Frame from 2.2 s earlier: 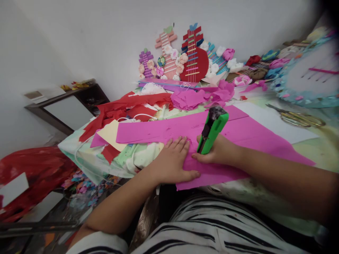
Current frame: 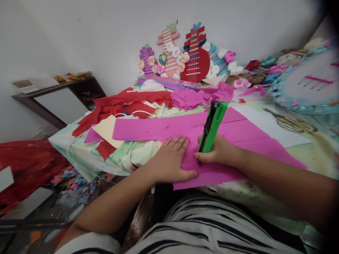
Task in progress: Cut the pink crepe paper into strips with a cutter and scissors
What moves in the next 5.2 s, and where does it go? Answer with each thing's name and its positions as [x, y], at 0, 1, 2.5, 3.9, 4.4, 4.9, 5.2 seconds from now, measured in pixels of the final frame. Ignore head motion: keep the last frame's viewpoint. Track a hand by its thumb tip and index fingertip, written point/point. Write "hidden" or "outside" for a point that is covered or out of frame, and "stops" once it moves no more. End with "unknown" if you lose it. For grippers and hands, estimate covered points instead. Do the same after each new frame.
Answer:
green utility cutter: [211, 130] [214, 129] [212, 133] [211, 135] [217, 138] [213, 134] [224, 121]
large pink crepe paper sheet: [225, 138] hidden [228, 139] [232, 138] [232, 138] [232, 138] [231, 132]
right hand: [195, 156]/[205, 155] [195, 159]/[205, 153] [195, 161]/[207, 160] [196, 165]/[205, 162] [198, 170]/[201, 160] [197, 168]/[202, 158] [204, 137]/[205, 142]

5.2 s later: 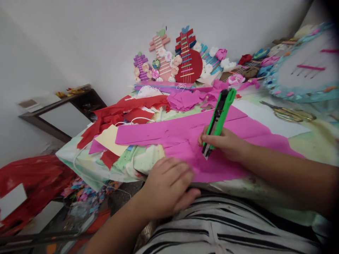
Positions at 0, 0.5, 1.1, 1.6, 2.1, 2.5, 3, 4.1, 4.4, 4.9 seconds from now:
green utility cutter: [219, 121] [211, 124] [216, 131] [213, 139] [206, 139] [209, 134] [206, 137] [211, 139] [217, 137] [207, 145]
large pink crepe paper sheet: [225, 131] [226, 131] [227, 140] [228, 141] [223, 140] [225, 139] [224, 140] [226, 141] [229, 141] [224, 142]
left hand: [199, 196]/[197, 178] [193, 182]/[197, 178] [193, 184]/[195, 183] [193, 183]/[194, 182] stops
right hand: [201, 138]/[203, 142] [196, 145]/[201, 147] [194, 165]/[199, 157] [194, 175]/[201, 164] [194, 175]/[201, 166] [192, 164]/[200, 159] [191, 169]/[200, 163] [194, 176]/[204, 169] [194, 173]/[205, 171] [195, 178]/[203, 174]

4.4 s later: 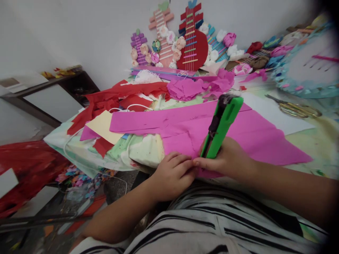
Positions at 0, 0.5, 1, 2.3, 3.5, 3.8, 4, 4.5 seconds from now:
green utility cutter: [220, 128] [209, 136] [216, 121] [268, 80] [212, 106] stops
large pink crepe paper sheet: [233, 133] [227, 133] [231, 126] [219, 134] [240, 123] [234, 125] [232, 124] [230, 124]
left hand: [193, 172]/[194, 173] [194, 174]/[194, 173] [189, 171]/[195, 166] [178, 108]/[178, 110] [193, 150]/[192, 153] [194, 141]/[191, 137] [197, 146]/[189, 126] unknown
right hand: [193, 165]/[204, 162] [194, 170]/[202, 166] [201, 135]/[205, 139] [217, 98]/[215, 107] [192, 116]/[193, 125] stops

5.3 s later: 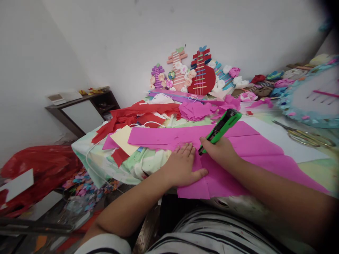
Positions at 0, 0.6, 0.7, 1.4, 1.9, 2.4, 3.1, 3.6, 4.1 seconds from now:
green utility cutter: [220, 130] [219, 129] [217, 130] [218, 131] [215, 130] [231, 126] [233, 127] [230, 127] [228, 127]
large pink crepe paper sheet: [235, 147] [234, 147] [233, 147] [233, 148] [234, 148] [218, 156] [223, 156] [219, 157] [216, 157]
left hand: [208, 172]/[196, 148] [209, 173]/[198, 148] [208, 172]/[198, 148] [206, 170]/[198, 148] [200, 164]/[198, 149] [200, 201]/[197, 165] [188, 136]/[186, 141] [183, 123]/[182, 127] [183, 119]/[182, 122]
right hand: [202, 138]/[205, 147] [202, 139]/[206, 148] [201, 140]/[206, 149] [202, 141]/[206, 150] [203, 142]/[207, 150] [210, 131]/[210, 140] [214, 128]/[218, 139] [212, 129]/[215, 140] [210, 130]/[214, 139]

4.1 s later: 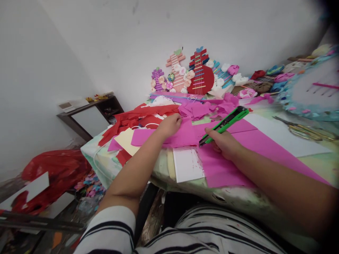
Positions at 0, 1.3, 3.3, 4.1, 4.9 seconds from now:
green utility cutter: [224, 125] [230, 128] [262, 132] stops
gold-handled scissors: [303, 130] [303, 130] [272, 139] [214, 148] [212, 149]
large pink crepe paper sheet: [213, 154] [219, 148] [223, 148] [220, 155] [218, 157]
left hand: [180, 119]/[180, 122] [177, 123]/[177, 125] [185, 134]/[183, 135] stops
right hand: [207, 128]/[212, 137] [220, 126]/[221, 120] [261, 153]/[280, 149] [215, 159]/[223, 150] [217, 156]/[222, 149]

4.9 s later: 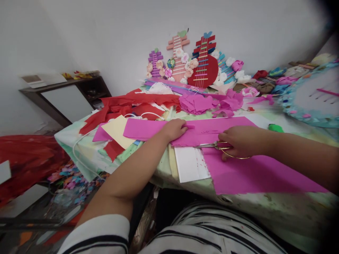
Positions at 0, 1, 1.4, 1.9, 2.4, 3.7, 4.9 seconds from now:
gold-handled scissors: [218, 147] [215, 148] [211, 147] [208, 145] [209, 147] [200, 147] [193, 147]
right hand: [223, 155]/[228, 147] [216, 157]/[227, 150] [212, 156]/[222, 149] [212, 153]/[219, 148] [210, 157]/[218, 148] [199, 157]/[208, 152] [190, 157]/[201, 151]

